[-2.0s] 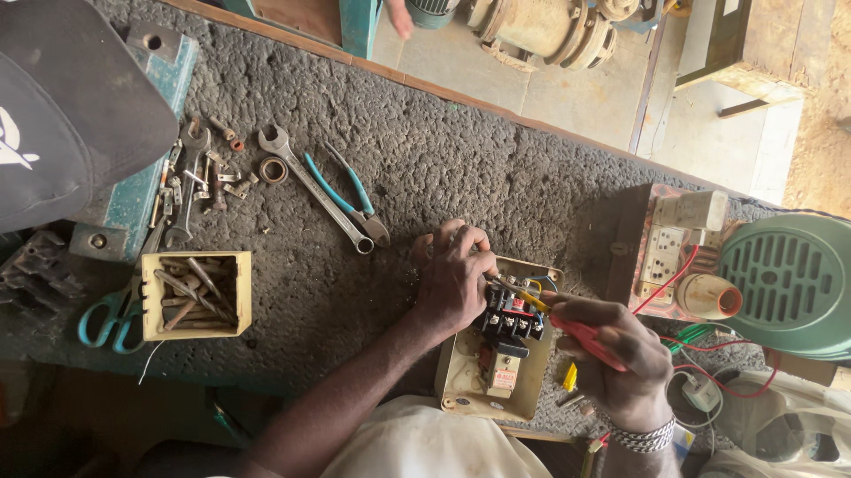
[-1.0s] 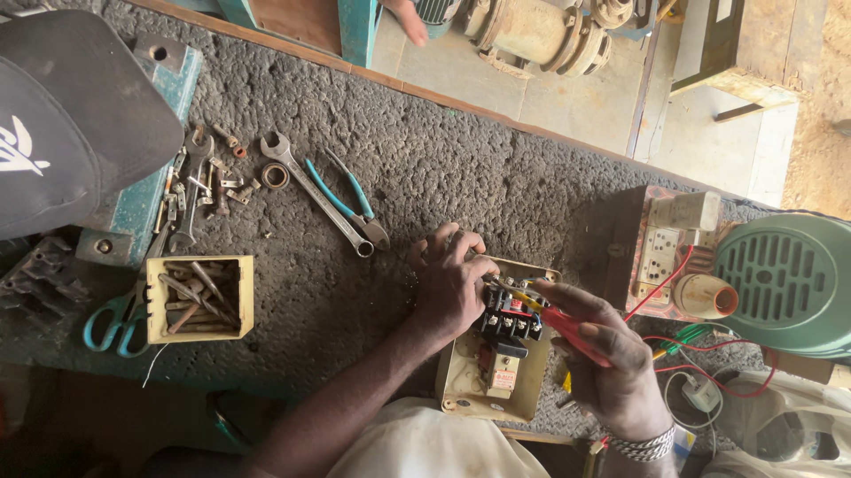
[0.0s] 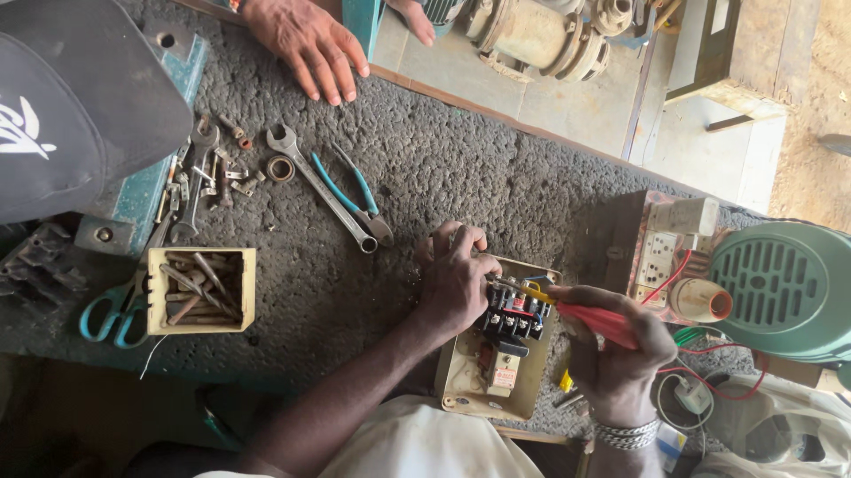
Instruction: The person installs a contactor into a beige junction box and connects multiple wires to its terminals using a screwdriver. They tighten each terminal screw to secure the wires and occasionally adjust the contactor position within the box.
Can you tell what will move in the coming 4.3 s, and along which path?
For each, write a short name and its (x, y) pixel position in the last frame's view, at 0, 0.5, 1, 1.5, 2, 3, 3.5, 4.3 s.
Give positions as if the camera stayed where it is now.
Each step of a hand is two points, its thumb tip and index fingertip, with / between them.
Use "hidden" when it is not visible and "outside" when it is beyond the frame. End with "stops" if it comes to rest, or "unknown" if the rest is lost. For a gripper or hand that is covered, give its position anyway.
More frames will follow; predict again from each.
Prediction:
red-handled screwdriver: (578, 313) (559, 320) (540, 326) (622, 380) (595, 384) (555, 404) (533, 401) (518, 424)
beige junction box with contactor: (497, 340) (498, 341) (496, 339) (501, 344) (478, 343) (488, 354) (473, 350) (484, 343)
left hand: (482, 283)/(493, 279) (480, 280)/(494, 278) (477, 281)/(491, 275) (479, 270)/(503, 270) (479, 282)/(498, 281) (523, 301)/(531, 289) (513, 288)/(527, 278) (516, 287)/(543, 255)
right hand: (573, 311)/(620, 306) (577, 331)/(578, 308) (532, 323)/(551, 322) (608, 380)/(633, 364) (580, 381)/(591, 373) (533, 401)/(552, 387) (514, 404)/(534, 384) (501, 425)/(510, 392)

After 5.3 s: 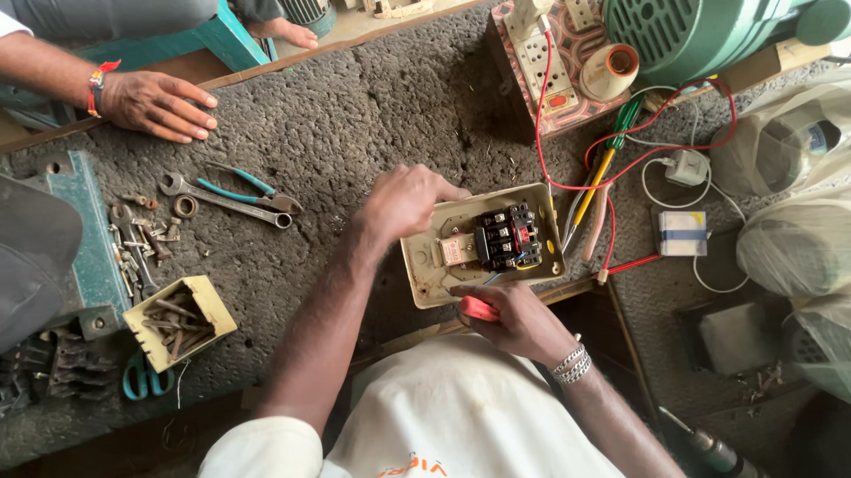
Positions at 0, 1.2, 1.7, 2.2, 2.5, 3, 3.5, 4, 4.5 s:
red-handled screwdriver: (484, 311) (500, 305) (491, 310) (494, 309) (495, 304) (499, 302) (495, 302) stops
beige junction box with contactor: (483, 244) (470, 229) stops
thin blue wire: (492, 278) (472, 270) (461, 265) (461, 263) stops
left hand: (426, 197)/(471, 195) (450, 279)/(434, 266) (439, 251)/(429, 254) (437, 272)/(429, 265) (443, 270)/(434, 261) (440, 268)/(434, 262) (440, 267)/(435, 262) (442, 268)/(435, 264) (444, 262)/(436, 256)
right hand: (470, 322)/(456, 291) (494, 320)/(474, 272) (488, 327)/(467, 278) (492, 327)/(471, 278) (493, 326)/(476, 281) (496, 325)/(481, 279) (492, 325)/(478, 278) (488, 323)/(480, 278) (506, 319)/(488, 262)

